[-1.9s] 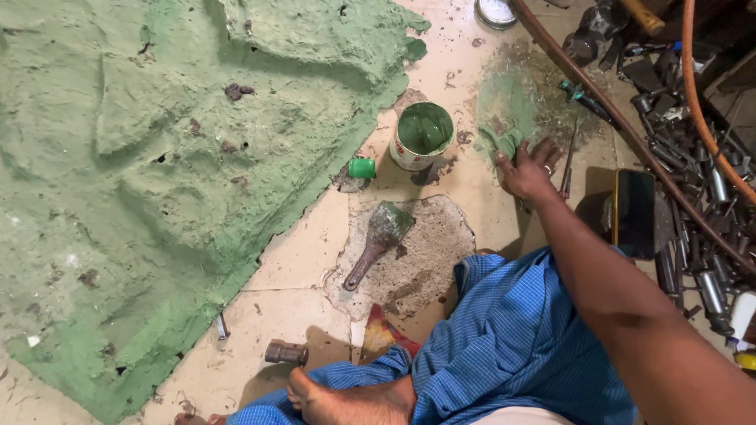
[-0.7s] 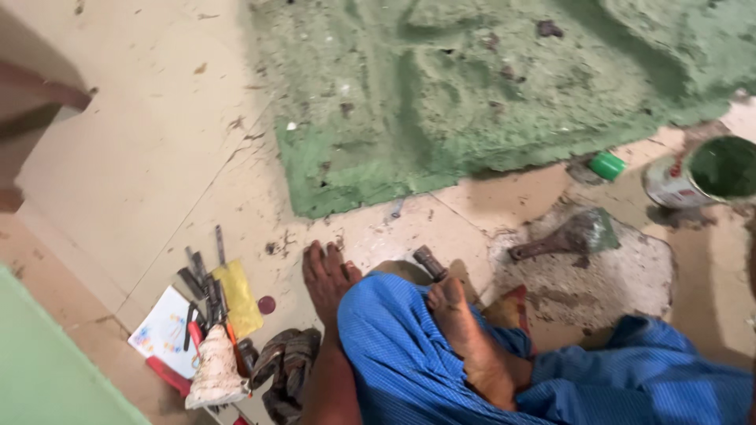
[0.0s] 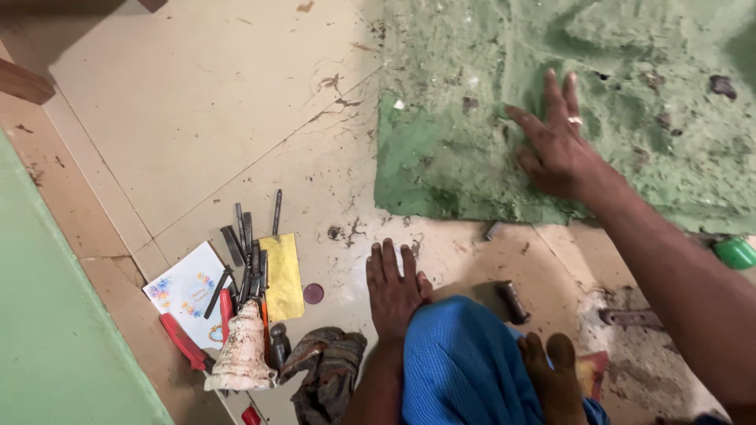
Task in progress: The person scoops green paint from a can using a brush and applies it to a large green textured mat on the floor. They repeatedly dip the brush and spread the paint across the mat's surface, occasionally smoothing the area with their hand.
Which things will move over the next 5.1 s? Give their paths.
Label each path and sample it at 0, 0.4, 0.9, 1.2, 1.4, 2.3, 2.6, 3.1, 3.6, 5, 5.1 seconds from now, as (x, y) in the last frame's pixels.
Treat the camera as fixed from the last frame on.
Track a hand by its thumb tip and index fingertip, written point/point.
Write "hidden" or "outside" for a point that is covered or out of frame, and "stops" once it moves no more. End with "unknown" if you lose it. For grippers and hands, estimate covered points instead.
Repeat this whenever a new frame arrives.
small lump of green putty: (507, 110) (480, 69) (431, 67) (427, 65) (425, 66) (640, 125) (701, 175) (638, 284) (674, 311) (743, 265) (726, 256)
right hand: (526, 152)/(512, 108) (486, 113)/(480, 65) (471, 94)/(436, 54) (470, 96)/(432, 53) (467, 96)/(427, 51) (631, 173)/(639, 123) (680, 226)/(690, 168) (644, 334)/(642, 327) (665, 352)/(667, 305) (715, 313)/(737, 263) (703, 304)/(728, 252)

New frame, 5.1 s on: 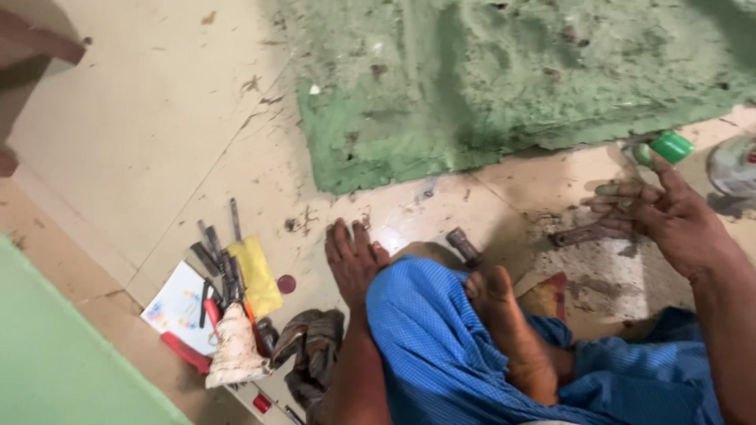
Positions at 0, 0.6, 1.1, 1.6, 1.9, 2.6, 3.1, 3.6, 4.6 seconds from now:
small lump of green putty: (643, 153) (482, 150) (486, 151) (471, 150) (485, 146) (504, 149) (498, 144) (484, 147) (471, 151)
right hand: (628, 206)/(647, 149) (504, 179)/(483, 143) (530, 168)/(487, 152) (516, 173)/(470, 152) (504, 176)/(475, 150) (538, 179)/(496, 145) (534, 176)/(488, 146) (524, 179)/(482, 147) (505, 186)/(461, 157)

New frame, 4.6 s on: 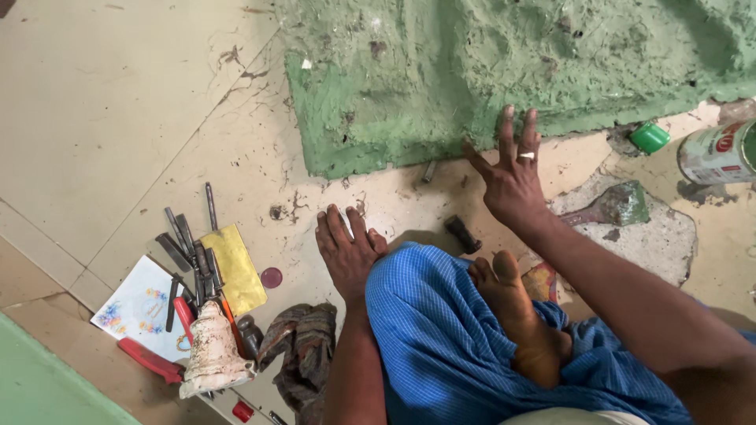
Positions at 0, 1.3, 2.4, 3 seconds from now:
right hand: (498, 177)/(456, 149) (548, 114)/(588, 51) (524, 160)/(485, 136) (537, 150)/(500, 128)

